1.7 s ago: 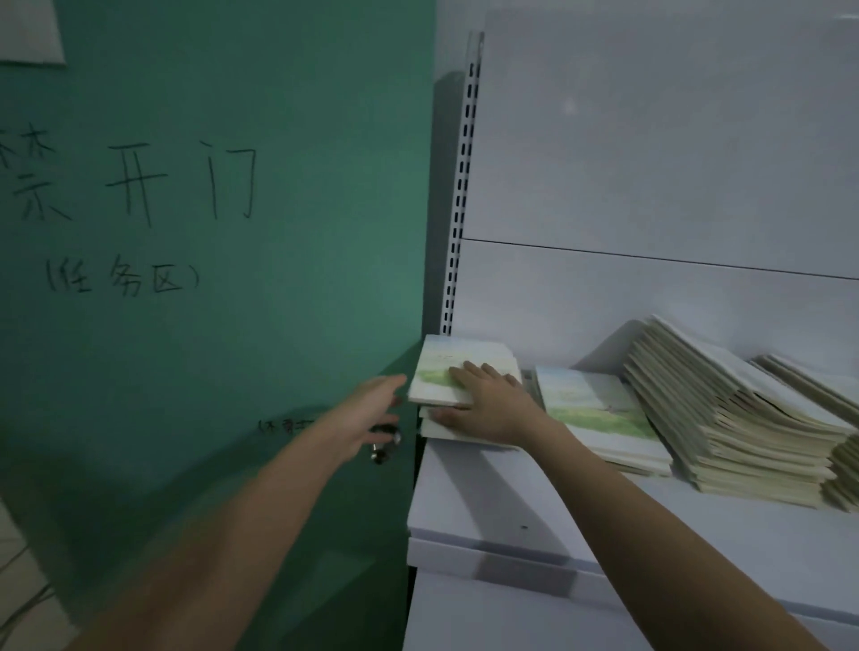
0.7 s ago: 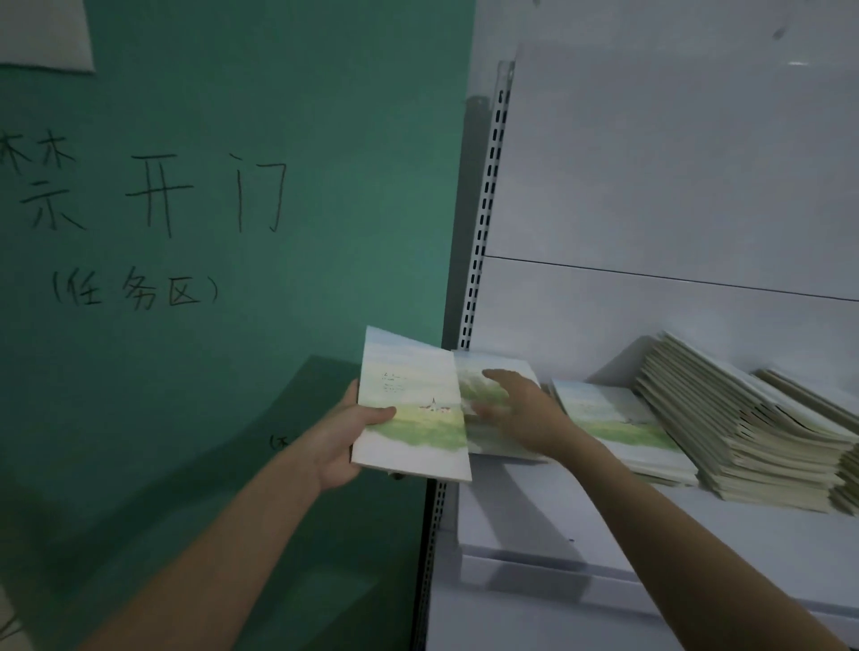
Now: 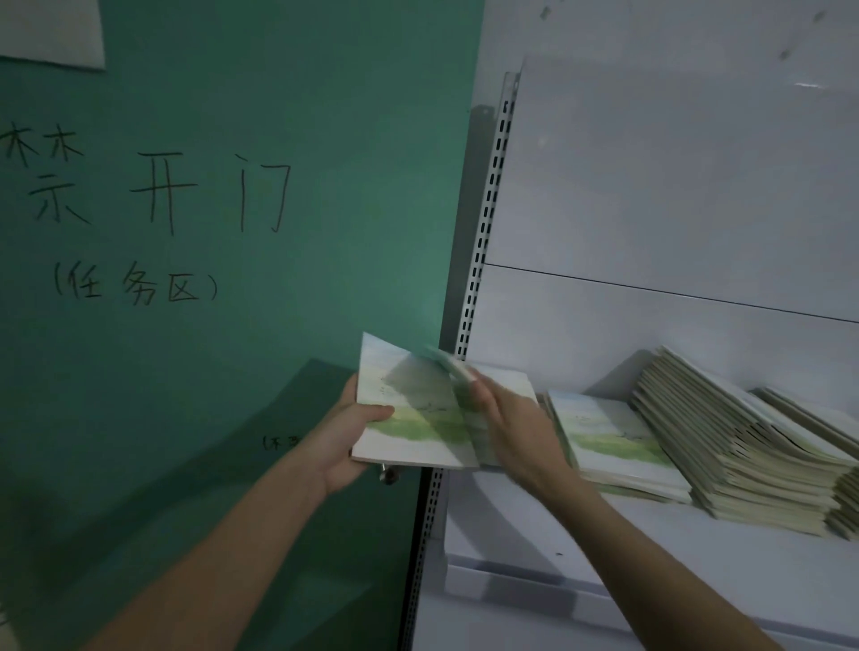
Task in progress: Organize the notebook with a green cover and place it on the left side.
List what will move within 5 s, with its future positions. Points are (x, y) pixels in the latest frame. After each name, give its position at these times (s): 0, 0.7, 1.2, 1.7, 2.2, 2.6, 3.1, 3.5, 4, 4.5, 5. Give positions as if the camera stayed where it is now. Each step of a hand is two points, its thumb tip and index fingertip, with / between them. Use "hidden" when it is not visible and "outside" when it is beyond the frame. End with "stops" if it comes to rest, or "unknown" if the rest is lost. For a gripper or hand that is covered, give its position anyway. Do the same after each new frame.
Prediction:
notebook with green meadow cover: (409, 407) (337, 372) (315, 377) (317, 385) (387, 361) (513, 376) hidden hidden hidden hidden hidden
notebook with green meadow cover: (463, 389) (397, 405) (334, 406) (210, 383) hidden hidden hidden hidden hidden hidden hidden
notebook with green meadow cover: (510, 387) (510, 387) (464, 408) (358, 417) (445, 400) (589, 405) (620, 424) (615, 420) stops
notebook with tree and teal band: hidden hidden hidden (493, 407) (493, 407) (493, 407) (493, 407) (493, 407) (495, 412) (499, 427) (460, 428)
left hand: (394, 414)/(393, 369) (368, 401)/(363, 369) (345, 405)/(344, 377) (363, 401)/(353, 387) (424, 395)/(406, 375) (547, 405)/(532, 401) (597, 423)/(587, 406) (602, 400)/(584, 383) (457, 397)/(441, 387) (432, 419)/(440, 426) (431, 402)/(451, 420)
right hand: (473, 383)/(463, 365) (456, 407)/(469, 385) (477, 370)/(467, 383) (350, 473)/(361, 430) (491, 433)/(510, 401) (624, 434)/(619, 411) (651, 448)/(648, 442) (650, 421)/(648, 412) (502, 434)/(504, 401) (482, 473)/(483, 424) (436, 466)/(433, 426)

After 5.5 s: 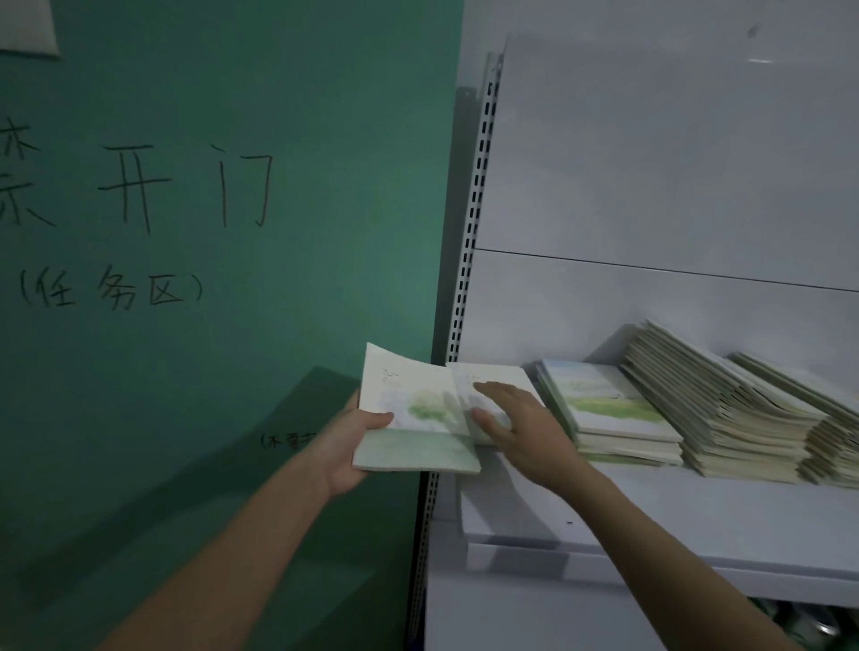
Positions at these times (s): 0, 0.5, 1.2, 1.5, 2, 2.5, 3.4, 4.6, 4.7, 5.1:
notebook with tree and teal band: (415, 413) (397, 413) (327, 381) (309, 383) (329, 388) (303, 364) hidden hidden hidden hidden
notebook with tree and teal band: (494, 400) (495, 401) (381, 419) (361, 421) (354, 421) (308, 365) hidden hidden hidden hidden
notebook with tree and teal band: hidden hidden (506, 403) (496, 403) (431, 411) (390, 386) (605, 389) stops
left hand: (395, 421)/(394, 384) (378, 418)/(376, 384) (368, 414)/(361, 389) (351, 415)/(343, 392) (365, 404)/(361, 396) (357, 388)/(353, 374) (581, 394)/(584, 380) (448, 410)/(438, 404) (448, 413)/(438, 407) (434, 404)/(449, 411)
right hand: (473, 407)/(475, 380) (484, 414)/(483, 391) (421, 408)/(418, 384) (458, 441)/(470, 395) (401, 426)/(410, 393) (435, 393)/(450, 361) (646, 396)/(639, 384) (484, 441)/(487, 399) (481, 441)/(485, 400) (479, 426)/(483, 405)

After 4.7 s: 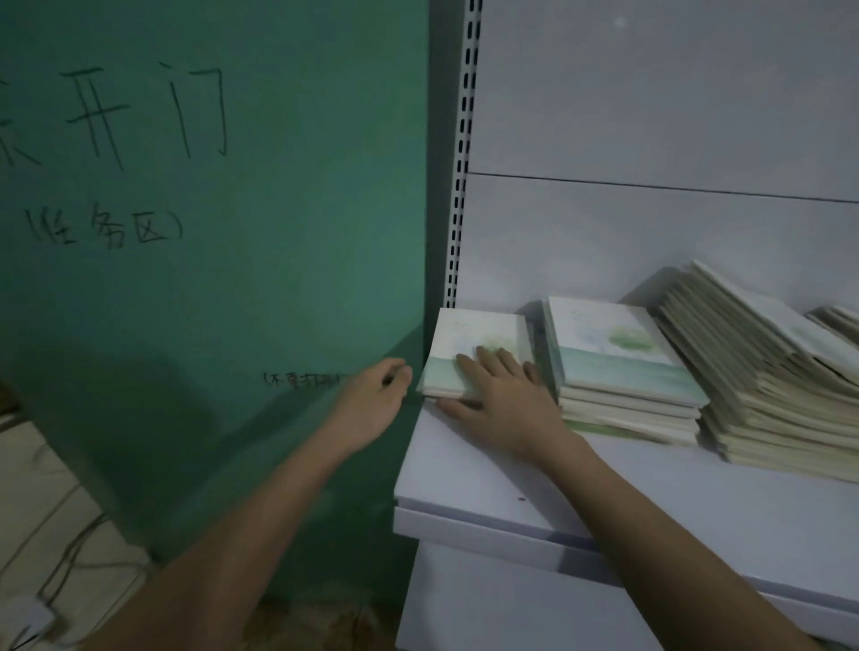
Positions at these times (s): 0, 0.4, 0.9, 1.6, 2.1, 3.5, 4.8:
notebook with tree and teal band: (478, 353) (474, 355) (379, 373) (359, 358) (351, 332) (309, 322) hidden
notebook with red-roofed house cover: hidden hidden (464, 359) (459, 350) (394, 352) (314, 319) hidden
notebook with red-roofed house cover: hidden hidden hidden hidden (465, 357) (357, 355) (607, 327)
left hand: (407, 365)/(405, 357) (398, 354)/(413, 362) (366, 371)/(384, 377) (337, 356)/(345, 335) (360, 315)/(403, 340) (336, 332)/(360, 339) (576, 305)/(574, 305)
right hand: (438, 398)/(459, 353) (439, 382)/(457, 358) (337, 417)/(356, 390) (428, 350)/(444, 337) (348, 367)/(367, 345) (317, 387)/(334, 352) (670, 324)/(665, 304)

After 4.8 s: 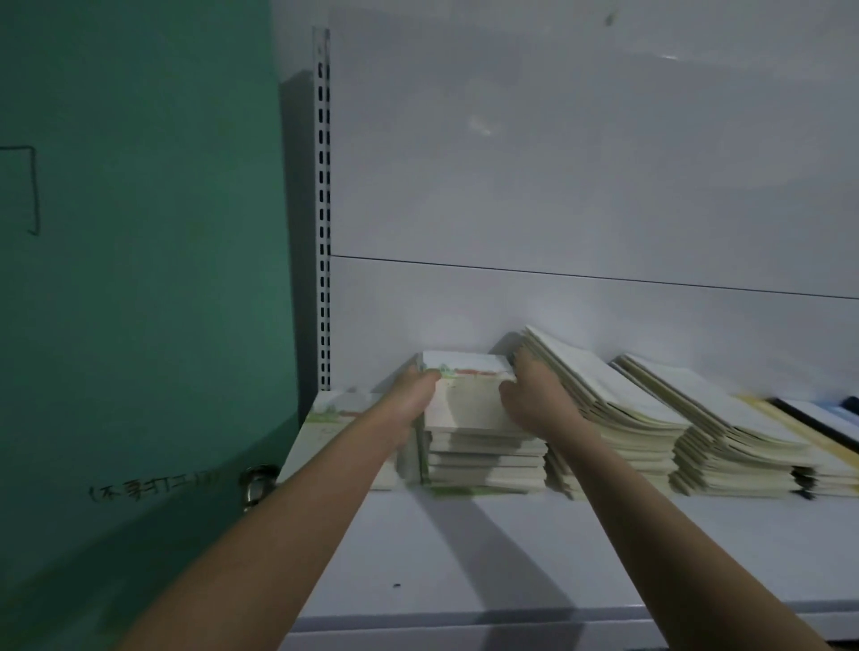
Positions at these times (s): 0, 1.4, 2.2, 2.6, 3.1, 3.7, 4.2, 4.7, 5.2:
notebook with red-roofed house cover: (468, 389) (497, 393) (497, 393) (497, 393) hidden hidden hidden hidden hidden
notebook with red-roofed house cover: (336, 436) (200, 462) (154, 455) (255, 351) hidden hidden hidden hidden hidden
notebook with red-roofed house cover: hidden (332, 434) (217, 460) (331, 392) (468, 385) (483, 388) (469, 382) (460, 379) (456, 378)
stack of illustrated notebooks: (476, 440) (476, 440) (476, 440) (476, 440) (476, 440) (475, 429) (461, 425) stops
left hand: (436, 374)/(437, 373) (184, 448)/(192, 420) (200, 448)/(216, 442) (295, 374)/(309, 380) (434, 388)/(443, 375) (477, 502)/(442, 422) (458, 495)/(433, 422) (446, 395)/(407, 368) (448, 422)/(411, 366)
right hand: (512, 385)/(508, 366) (278, 473)/(312, 414) (153, 494)/(186, 444) (372, 399)/(380, 368) (504, 386)/(505, 382) (517, 454)/(526, 423) (516, 410)/(512, 397) (526, 392)/(500, 389) (511, 397)/(493, 383)

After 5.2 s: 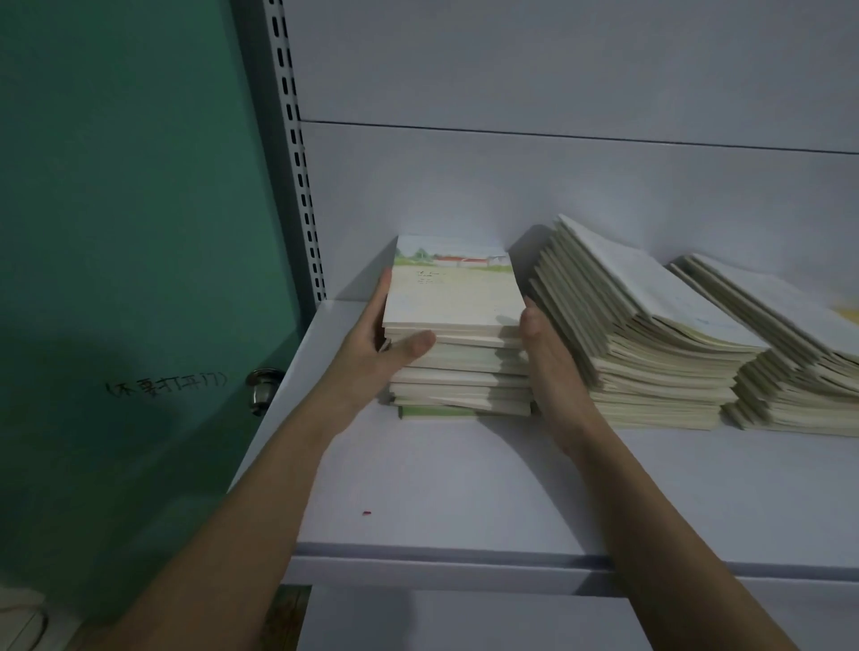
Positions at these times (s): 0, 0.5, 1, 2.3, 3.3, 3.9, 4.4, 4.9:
left hand: (439, 336)/(401, 267) (431, 369)/(396, 274) (435, 360)/(400, 272) (419, 406)/(415, 339) (416, 407)/(424, 347) (420, 403)/(421, 350) (431, 423)/(422, 356) (422, 400)/(404, 368)
right hand: (520, 307)/(505, 289) (486, 355)/(493, 295) (489, 354)/(489, 314) (493, 398)/(492, 357) (546, 294)/(516, 295) (485, 373)/(486, 345) (495, 408)/(508, 381) (505, 398)/(511, 381)

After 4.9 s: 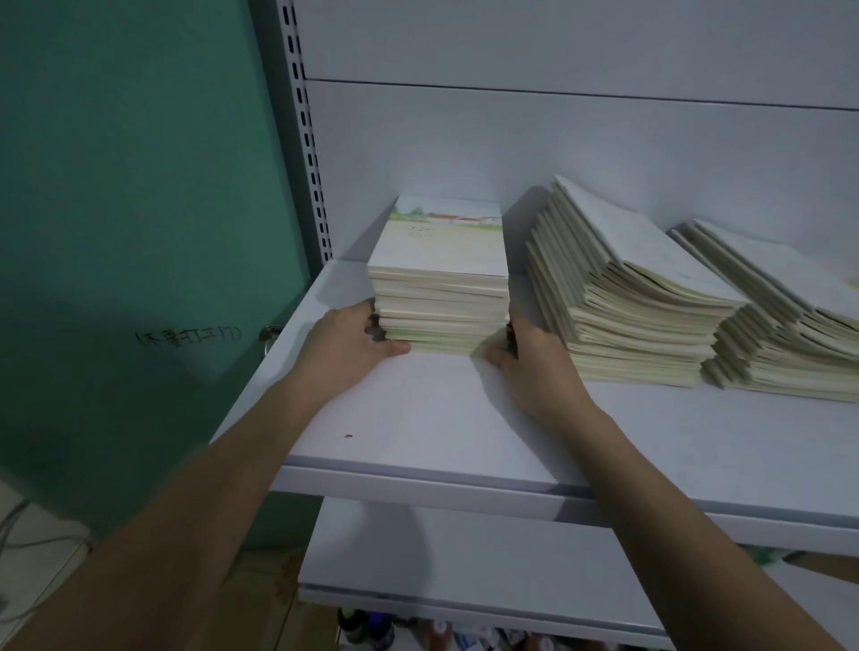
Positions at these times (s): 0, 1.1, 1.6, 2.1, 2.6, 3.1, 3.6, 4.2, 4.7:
tall stack of curved white notebooks: (628, 289) (628, 289) (628, 289) (627, 289) (624, 292) (620, 294) (622, 294) (617, 293) (611, 287)
left hand: (409, 347)/(396, 319) (380, 230)/(433, 252) (366, 228)/(409, 245) (695, 290)/(629, 200) (648, 274)/(620, 210) (632, 309)/(607, 238) (612, 346)/(576, 262) (603, 386)/(570, 283) (580, 375)/(543, 281)
right hand: (489, 349)/(497, 334) (514, 237)/(480, 251) (537, 248)/(502, 264) (710, 257)/(707, 264) (700, 296)/(684, 268) (731, 221)/(675, 249) (669, 344)/(713, 272) (668, 355)/(674, 324) (652, 375)/(672, 319)

